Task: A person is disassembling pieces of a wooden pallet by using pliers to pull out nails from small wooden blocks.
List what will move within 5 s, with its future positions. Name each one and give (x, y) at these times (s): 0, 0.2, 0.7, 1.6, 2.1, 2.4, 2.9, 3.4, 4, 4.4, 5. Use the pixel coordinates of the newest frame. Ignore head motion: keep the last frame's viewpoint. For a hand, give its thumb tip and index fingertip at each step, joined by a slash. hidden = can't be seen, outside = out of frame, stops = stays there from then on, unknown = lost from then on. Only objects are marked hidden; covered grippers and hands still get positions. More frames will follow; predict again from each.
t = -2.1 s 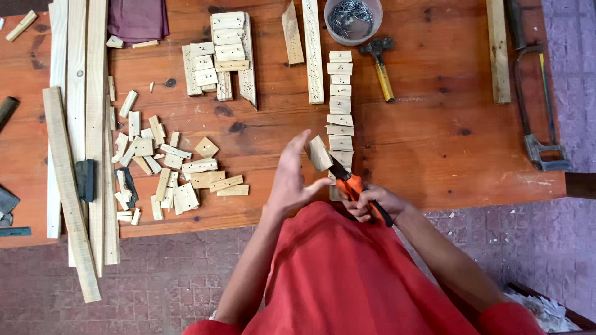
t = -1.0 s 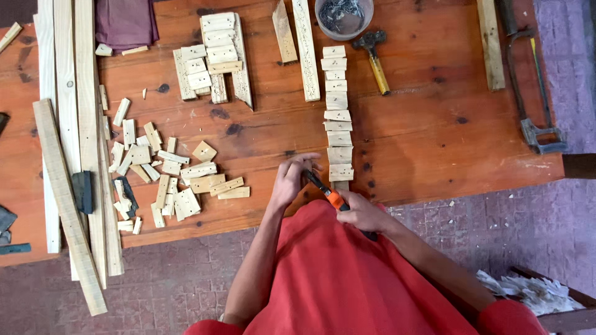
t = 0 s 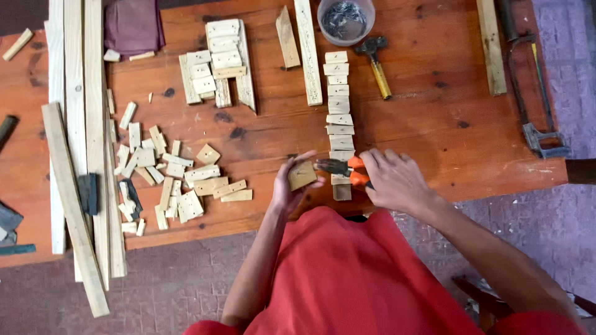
orange-handled pliers: (355, 171) (351, 177) (342, 182) (354, 185) (361, 185) (362, 185) (364, 187) (351, 177) (366, 180) (366, 171) (358, 173)
wide tan wooden block: (302, 175) (308, 180) (305, 179) (321, 179) (322, 183) (321, 183) (320, 185) (318, 158) (309, 165) (320, 167) (320, 160)
left hand: (294, 160)/(314, 152) (300, 156)/(331, 162) (290, 143)/(328, 165) (311, 152)/(333, 165) (318, 154)/(339, 170) (321, 154)/(342, 171) (317, 153)/(341, 172) (319, 151)/(313, 132) (296, 147)/(319, 146) (311, 144)/(339, 151) (293, 145)/(324, 143)
right hand: (368, 188)/(366, 161) (366, 195)/(358, 164) (350, 199)/(347, 172) (364, 199)/(360, 180) (374, 202)/(367, 184) (374, 202)/(364, 185) (374, 207)/(359, 191) (350, 196)/(344, 184) (370, 196)/(368, 185) (380, 189)/(370, 158) (363, 190)/(363, 169)

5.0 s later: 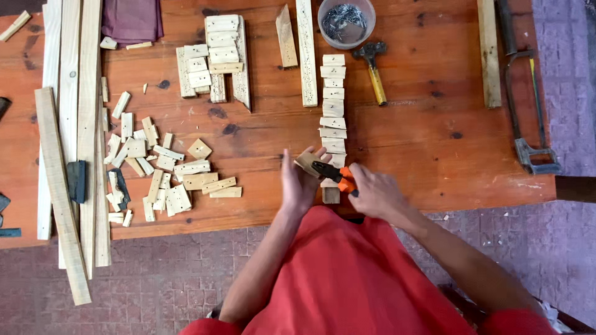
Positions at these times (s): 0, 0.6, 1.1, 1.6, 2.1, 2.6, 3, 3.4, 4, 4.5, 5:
orange-handled pliers: (346, 180) (340, 193) (340, 195) (341, 200) (348, 186) (357, 180) (371, 157) (380, 89) (369, 34) (371, 37) (365, 115)
wide tan wooden block: (309, 164) (310, 174) (312, 176) (313, 179) (292, 171) (310, 168) (323, 153) (330, 114) (322, 88) (323, 89) (320, 123)
left hand: (283, 148)/(314, 147) (295, 151)/(323, 165) (294, 152)/(323, 167) (298, 155)/(324, 171) (274, 149)/(308, 157) (292, 146)/(325, 154) (309, 133)/(334, 138) (322, 92)/(335, 99) (318, 67)/(330, 77) (317, 67)/(330, 77) (315, 105)/(318, 115)
right hand: (350, 197)/(352, 176) (346, 210)/(343, 191) (347, 214)/(342, 199) (339, 217)/(329, 204) (353, 208)/(345, 194) (359, 202)/(351, 188) (371, 173)/(366, 161) (377, 103)/(385, 91) (369, 52)/(378, 33) (373, 55)/(380, 32) (365, 130)/(373, 109)

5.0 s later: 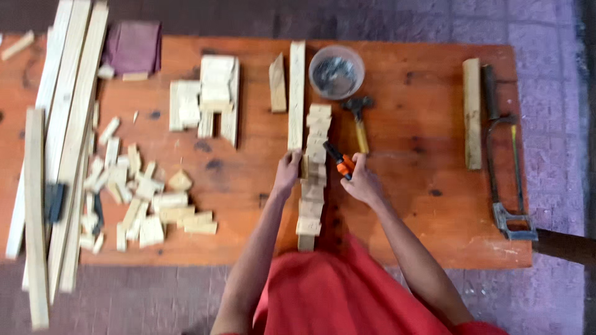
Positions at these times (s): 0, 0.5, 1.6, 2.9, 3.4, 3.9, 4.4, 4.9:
orange-handled pliers: (346, 167) (309, 200) (335, 225) (329, 236) (328, 240) (328, 241) (333, 230) (331, 229)
wide tan wooden block: (303, 167) (230, 206) (179, 211) stops
left hand: (298, 150)/(302, 159) (219, 199)/(221, 201) (262, 228)/(260, 211) (319, 232)/(310, 199) (317, 232)/(309, 199) (316, 234)/(309, 200) stops
right hand: (343, 181)/(354, 162) (306, 213)/(316, 193) (336, 242)/(346, 222) (332, 252)/(337, 234) (330, 259)/(333, 246) (329, 261)/(330, 243) (342, 246)/(338, 220) (337, 243)/(337, 218)

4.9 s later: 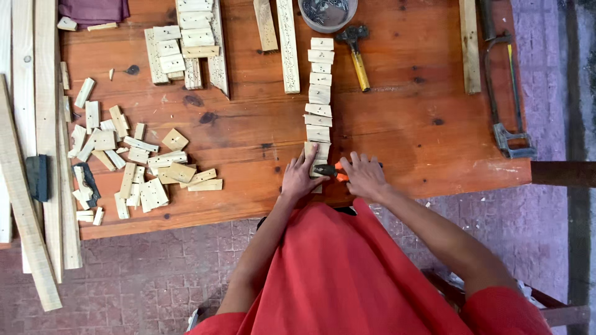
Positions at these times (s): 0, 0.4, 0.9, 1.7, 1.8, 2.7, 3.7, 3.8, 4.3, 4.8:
right hand: (348, 185)/(344, 161) (344, 183)/(344, 161) (336, 187)/(341, 171) (353, 180)/(352, 157) (352, 178)/(350, 154) (335, 187)/(339, 172) (330, 185)/(334, 168) (332, 184)/(335, 169) (333, 182)/(335, 171) (335, 181)/(333, 175)

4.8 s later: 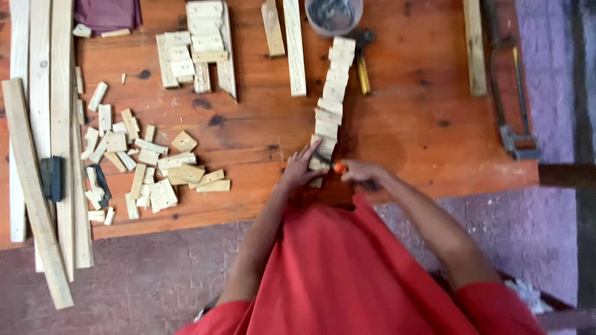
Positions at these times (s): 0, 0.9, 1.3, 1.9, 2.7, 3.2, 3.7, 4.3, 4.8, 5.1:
orange-handled pliers: (340, 167) (331, 157) (338, 148) (366, 115) (355, 143) (340, 161) (329, 167) (310, 169) (340, 162) (341, 157)
pale wooden block with nail holes: (319, 165) (319, 165) (319, 165) (319, 165) (319, 165) (319, 163) (247, 169) (182, 168) stops
left hand: (330, 172)/(321, 139) (295, 139)/(299, 140) (305, 120)/(310, 118) (319, 29)/(317, 31) (313, 117)/(309, 119) (312, 161)/(307, 158) (241, 170)/(237, 165) (177, 171)/(167, 168) (275, 164)/(266, 148) (321, 168)/(309, 135)
right hand: (340, 180)/(339, 174) (332, 176)/(336, 159) (328, 162)/(343, 150) (364, 129)/(374, 114) (354, 156)/(357, 147) (334, 169)/(334, 161) (323, 181)/(323, 171) (304, 181)/(306, 173) (336, 180)/(341, 165) (341, 172)/(341, 159)

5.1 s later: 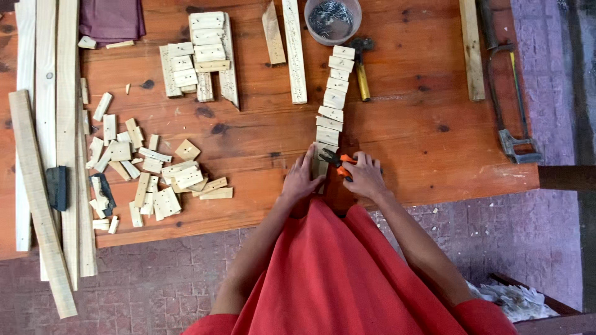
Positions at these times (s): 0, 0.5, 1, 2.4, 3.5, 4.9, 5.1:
orange-handled pliers: (345, 166) (344, 165) (343, 164) (339, 161) (340, 161) (333, 166) (324, 165)
pale rectangular wooden block: (325, 152) (325, 152) (325, 152) (325, 152) (325, 152) (315, 151) (308, 147)
left hand: (325, 177)/(312, 144) (336, 171)/(318, 142) (332, 168)/(319, 140) (325, 166)/(311, 144) (318, 158)/(314, 146) (306, 142)/(313, 130) (295, 135)/(313, 134)
right hand: (344, 181)/(344, 168) (348, 179)/(353, 165) (346, 179)/(352, 165) (341, 174)/(347, 156) (340, 176)/(345, 165) (331, 182)/(329, 174) (326, 180)/(329, 168)

